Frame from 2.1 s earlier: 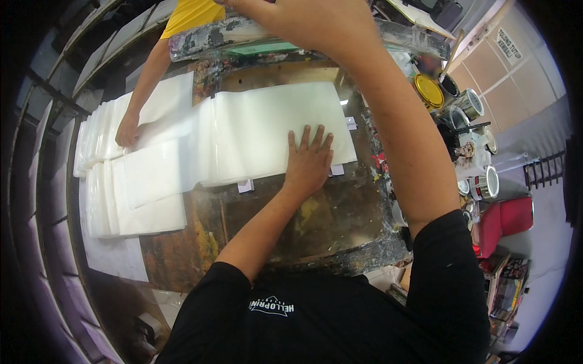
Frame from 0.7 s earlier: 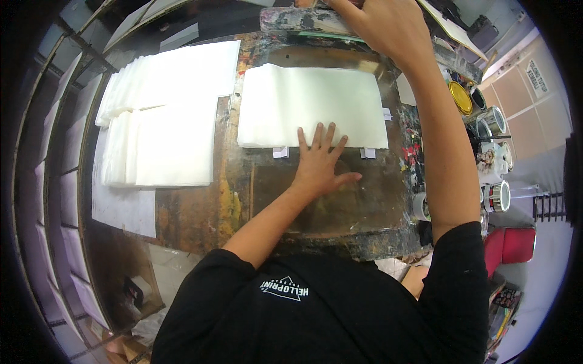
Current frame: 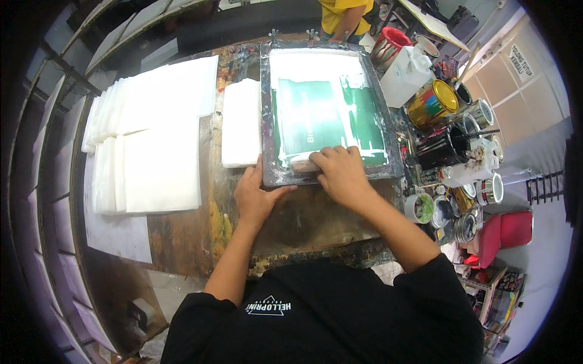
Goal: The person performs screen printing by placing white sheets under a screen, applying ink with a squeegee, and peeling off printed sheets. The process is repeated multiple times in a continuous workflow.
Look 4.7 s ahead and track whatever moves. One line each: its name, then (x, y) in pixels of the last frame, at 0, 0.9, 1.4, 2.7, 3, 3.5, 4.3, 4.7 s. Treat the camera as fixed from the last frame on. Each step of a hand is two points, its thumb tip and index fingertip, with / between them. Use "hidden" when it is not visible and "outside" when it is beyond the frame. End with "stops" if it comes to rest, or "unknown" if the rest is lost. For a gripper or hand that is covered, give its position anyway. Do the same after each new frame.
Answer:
screen printing frame with green mesh: (328, 114) (325, 112) (328, 56) (340, 36) (344, 39) (340, 39) (326, 109) (323, 110)
wooden squeegee: (314, 164) (313, 132) (320, 28) outside outside outside (314, 157) (299, 82)
left hand: (290, 188)/(261, 154) (293, 188)/(260, 154) (252, 125)/(230, 111) (343, 152)/(340, 130) (336, 142)/(334, 127) (343, 150)/(337, 126) (293, 185)/(258, 150) (294, 194)/(259, 153)
right hand: (321, 171)/(316, 157) (314, 133)/(316, 117) (291, 29)/(338, 32) outside/(335, 7) outside/(334, 2) outside (328, 165)/(318, 150) (304, 89)/(302, 80)

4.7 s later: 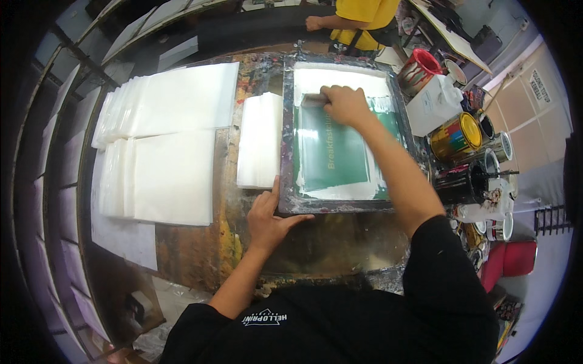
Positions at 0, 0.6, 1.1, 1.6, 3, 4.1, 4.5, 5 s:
screen printing frame with green mesh: (346, 135) (349, 133) (364, 87) (363, 71) (374, 72) (381, 65) (378, 66) (371, 67)
wooden squeegee: (323, 99) (336, 170) (361, 42) (363, 27) (349, 13) hidden hidden hidden
translucent white sheet: hidden hidden (327, 145) (322, 130) (203, 147) hidden hidden hidden
left hand: (308, 218)/(277, 174) (309, 201)/(274, 164) (269, 152)/(254, 135) (250, 115)/(238, 101) (363, 155)/(357, 150) (372, 161)/(369, 135) (355, 107)/(341, 91) (344, 109)/(327, 88)
right hand: (328, 107)/(326, 97) (328, 175)/(347, 159) (320, 43)/(368, 53) (327, 15)/(377, 44) outside/(370, 29) outside/(368, 2) outside/(366, 5) outside

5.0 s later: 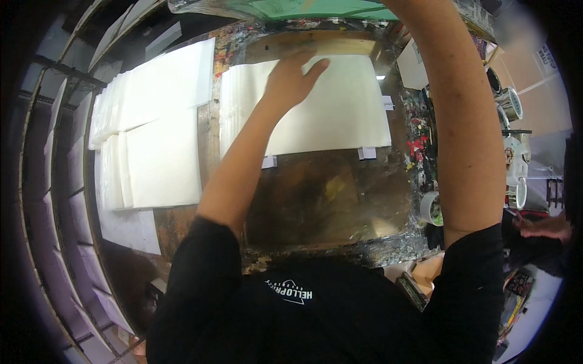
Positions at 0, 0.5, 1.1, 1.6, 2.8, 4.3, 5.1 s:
screen printing frame with green mesh: (328, 9) (336, 90) (332, 93) (331, 89) (328, 23) (330, 9) (332, 92)
wooden squeegee: hidden (313, 120) (305, 58) (319, 113) outside hidden (320, 152)
translucent white sheet: (312, 105) hidden hidden hidden (277, 91) (183, 26) hidden
left hand: (325, 66)/(307, 47) (301, 162)/(263, 123) (298, 185)/(261, 147) (298, 175)/(261, 141) (181, 113)/(179, 119) (355, 141)/(354, 119) (302, 178)/(261, 140)
right hand: outside (324, 127)/(322, 104) (313, 63)/(306, 52) (321, 121)/(327, 104) outside outside (330, 159)/(322, 143)

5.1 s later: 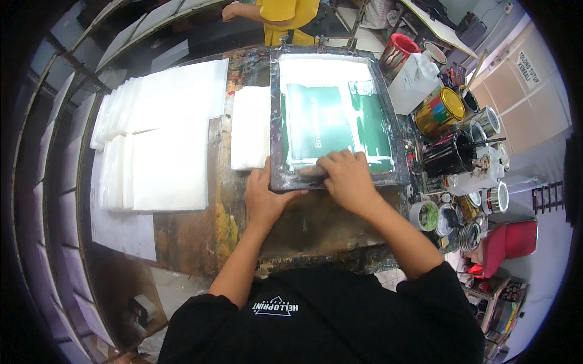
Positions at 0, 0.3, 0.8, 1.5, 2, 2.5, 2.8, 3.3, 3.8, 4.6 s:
screen printing frame with green mesh: (332, 116) (331, 119) (330, 113) (331, 67) (336, 59) (349, 59) (345, 54) (353, 46) (348, 52) (329, 118)
wooden squeegee: (321, 169) (310, 105) (316, 109) (337, 34) (339, 26) (336, 17) (327, 7) hidden hidden (309, 110)
translucent white sheet: hidden hidden hidden (311, 123) (312, 124) (249, 116) (214, 117) (214, 117) (214, 117) hidden
left hand: (303, 193)/(267, 157) (301, 199)/(267, 160) (302, 193)/(266, 157) (259, 153)/(246, 147) (265, 142)/(258, 144) (261, 115)/(254, 104) (353, 159)/(346, 135) (353, 153)/(350, 134) (343, 140)/(328, 115) (301, 198)/(266, 159)
right hand: (329, 175)/(323, 160) (317, 116)/(314, 104) (320, 118)/(321, 106) (303, 36)/(351, 41) (299, 25)/(351, 36) (301, 13)/(349, 29) (298, 0)/(349, 26) outside/(347, 12) outside/(344, 15) (316, 118)/(312, 104)

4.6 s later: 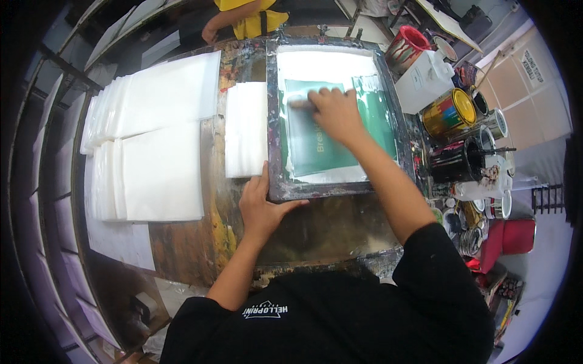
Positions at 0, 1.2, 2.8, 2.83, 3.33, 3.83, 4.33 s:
screen printing frame with green mesh: (332, 116) (345, 71) (358, 56) (361, 55) (372, 44) (353, 42) (340, 114)
wooden squeegee: (310, 106) (350, 32) outside outside (328, 70) (326, 120) (324, 151)
translucent white sheet: hidden (315, 130) (235, 129) (235, 129) (235, 129) (235, 129) hidden
left hand: (302, 202)/(264, 161) (257, 153)/(245, 151) (352, 163)/(346, 137) (351, 163)/(345, 138) (357, 154)/(355, 131) (360, 156)/(353, 131) (305, 191)/(265, 152)
right hand: (317, 115)/(313, 99) (305, 42)/(364, 40) outside/(365, 18) outside/(366, 19) outside/(372, 11) outside/(359, 13) (337, 162)/(330, 144)

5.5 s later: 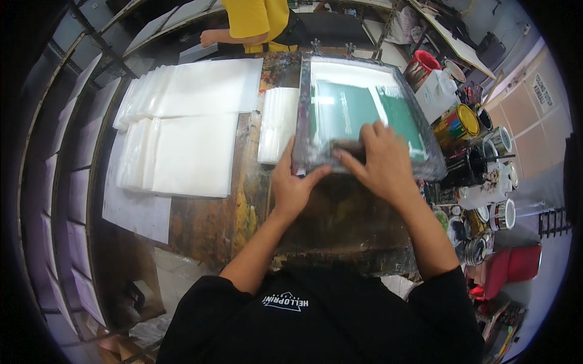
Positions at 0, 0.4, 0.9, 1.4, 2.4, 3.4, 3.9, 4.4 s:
screen printing frame with green mesh: (363, 118) (362, 79) (369, 59) (381, 68) (362, 123) (359, 124) (372, 88) (371, 58)
wooden squeegee: (352, 147) (374, 50) (372, 25) (365, 20) (343, 152) (346, 135) (368, 65) (373, 24)
translucent white sheet: hidden (335, 127) (336, 110) (266, 100) (266, 100) hidden hidden hidden
translucent white sheet: hidden hidden (337, 133) (337, 133) (337, 133) (337, 133) (337, 133) (331, 119)
left hand: (328, 167)/(293, 133) (282, 158)/(272, 158) (264, 115)/(257, 125) (353, 163)/(353, 142) (322, 183)/(293, 146) (317, 191)/(292, 152) (297, 141)/(281, 127) (270, 116)/(266, 128)
right hand: (342, 150)/(366, 138) (346, 51)/(385, 58) (343, 18)/(386, 44) (341, 12)/(378, 36) (354, 160)/(349, 142) (345, 146)/(350, 130) (341, 66)/(376, 62) (345, 14)/(385, 41)

